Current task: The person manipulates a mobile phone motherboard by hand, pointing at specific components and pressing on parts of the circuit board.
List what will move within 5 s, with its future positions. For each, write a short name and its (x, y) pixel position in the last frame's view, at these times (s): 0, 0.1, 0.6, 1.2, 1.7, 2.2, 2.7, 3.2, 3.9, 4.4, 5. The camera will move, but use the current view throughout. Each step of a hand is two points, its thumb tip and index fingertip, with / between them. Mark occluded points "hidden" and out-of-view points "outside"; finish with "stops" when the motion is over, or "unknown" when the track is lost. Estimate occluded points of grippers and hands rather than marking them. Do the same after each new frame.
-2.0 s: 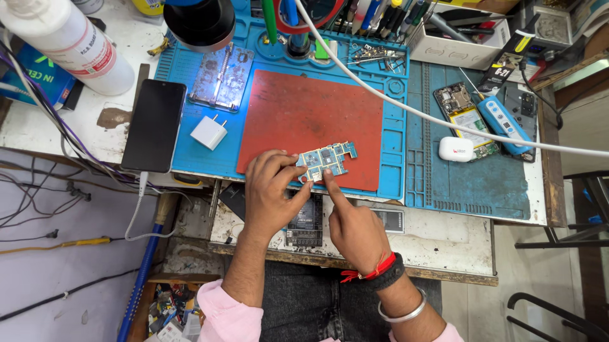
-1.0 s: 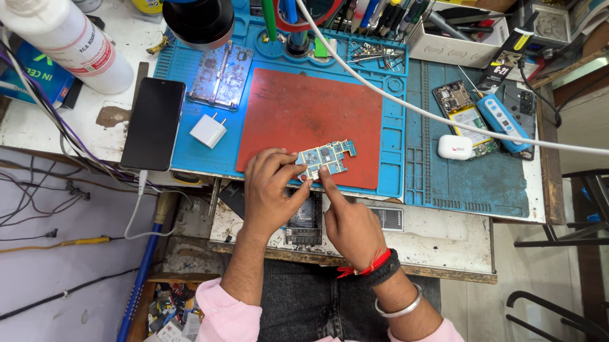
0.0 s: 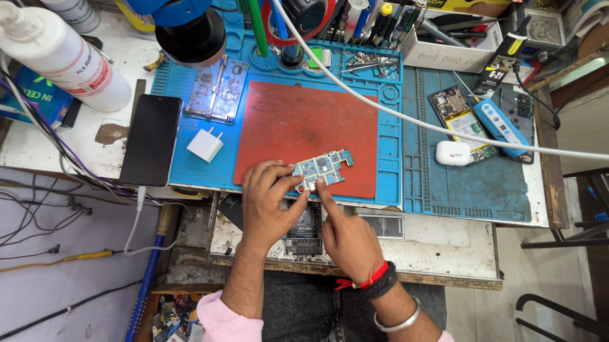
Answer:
left hand: (307, 192)/(300, 180) (307, 192)/(300, 179) (306, 192)/(300, 180) (305, 187)/(298, 174) (316, 188)/(297, 175) (314, 190)/(299, 180) (313, 190)/(297, 179) (315, 191)/(301, 162) (328, 187)/(315, 156) (327, 186)/(316, 147) (327, 185)/(315, 143)
right hand: (328, 222)/(322, 176) (327, 217)/(321, 172) (328, 222)/(322, 177) (328, 222)/(322, 177) (329, 222)/(321, 177) (329, 218)/(324, 173) (338, 207)/(331, 166) (349, 207)/(348, 170) (343, 186)/(336, 159) (334, 167)/(327, 149) (335, 170)/(328, 150)

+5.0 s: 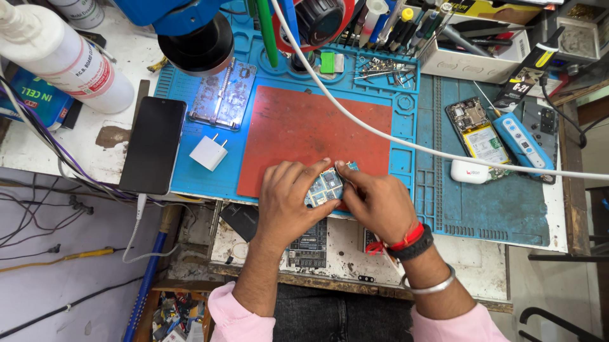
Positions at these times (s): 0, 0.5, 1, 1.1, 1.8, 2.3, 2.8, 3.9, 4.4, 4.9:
right hand: (346, 186)/(339, 165) (346, 185)/(339, 164) (346, 183)/(339, 163) (349, 192)/(344, 170) (347, 191)/(343, 171) (342, 193)/(335, 173) (340, 193)/(333, 172) (352, 197)/(349, 174) (350, 193)/(346, 171) (348, 192)/(343, 168)

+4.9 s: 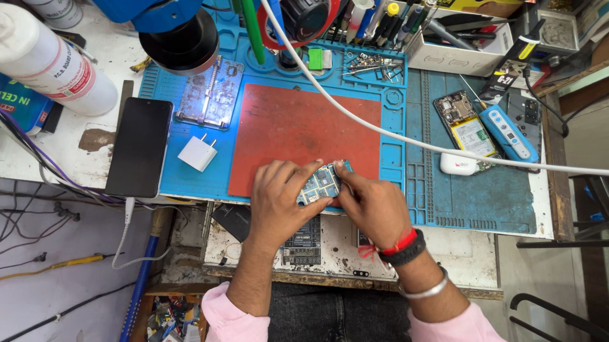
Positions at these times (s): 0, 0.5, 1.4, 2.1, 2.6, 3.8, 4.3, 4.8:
right hand: (341, 189)/(336, 165) (337, 187)/(331, 165) (343, 180)/(339, 159) (356, 194)/(351, 170) (347, 182)/(344, 165) (350, 192)/(346, 170) (336, 194)/(331, 175) (336, 196)/(329, 174)

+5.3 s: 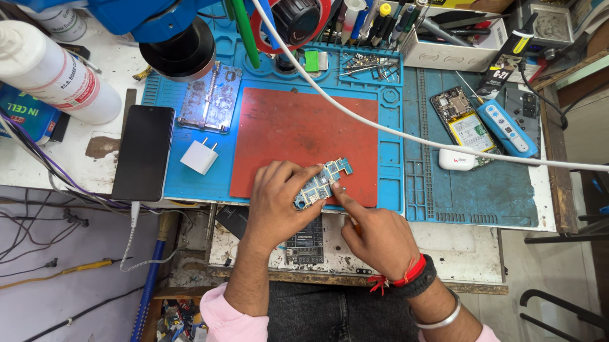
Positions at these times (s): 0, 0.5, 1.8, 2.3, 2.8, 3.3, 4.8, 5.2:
right hand: (347, 224)/(334, 183) (346, 215)/(333, 177) (341, 228)/(333, 181) (347, 224)/(335, 182) (348, 224)/(336, 182) (349, 218)/(338, 177) (338, 212)/(326, 171) (344, 226)/(334, 183)

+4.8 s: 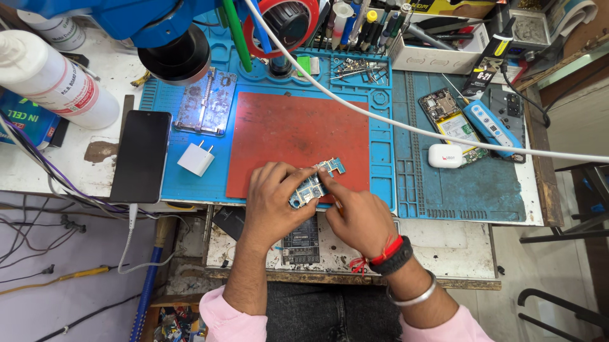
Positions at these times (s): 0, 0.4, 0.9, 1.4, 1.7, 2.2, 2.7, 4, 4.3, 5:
right hand: (334, 211)/(321, 171) (339, 225)/(329, 183) (341, 229)/(331, 186) (333, 215)/(324, 175) (339, 223)/(329, 182) (338, 230)/(328, 186) (337, 227)/(326, 184) (336, 227)/(327, 186) (330, 211)/(322, 174) (333, 221)/(324, 180)

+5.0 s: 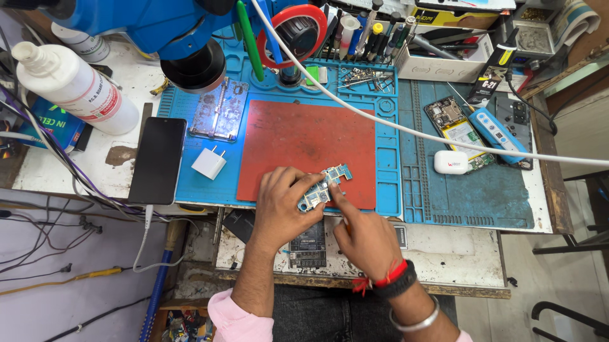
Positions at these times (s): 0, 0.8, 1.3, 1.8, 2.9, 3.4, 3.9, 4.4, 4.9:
left hand: (321, 205)/(320, 176) (321, 205)/(320, 176) (321, 205)/(320, 177) (321, 205)/(320, 177) (321, 205)/(320, 177) (320, 204)/(319, 175) (326, 207)/(318, 159) stops

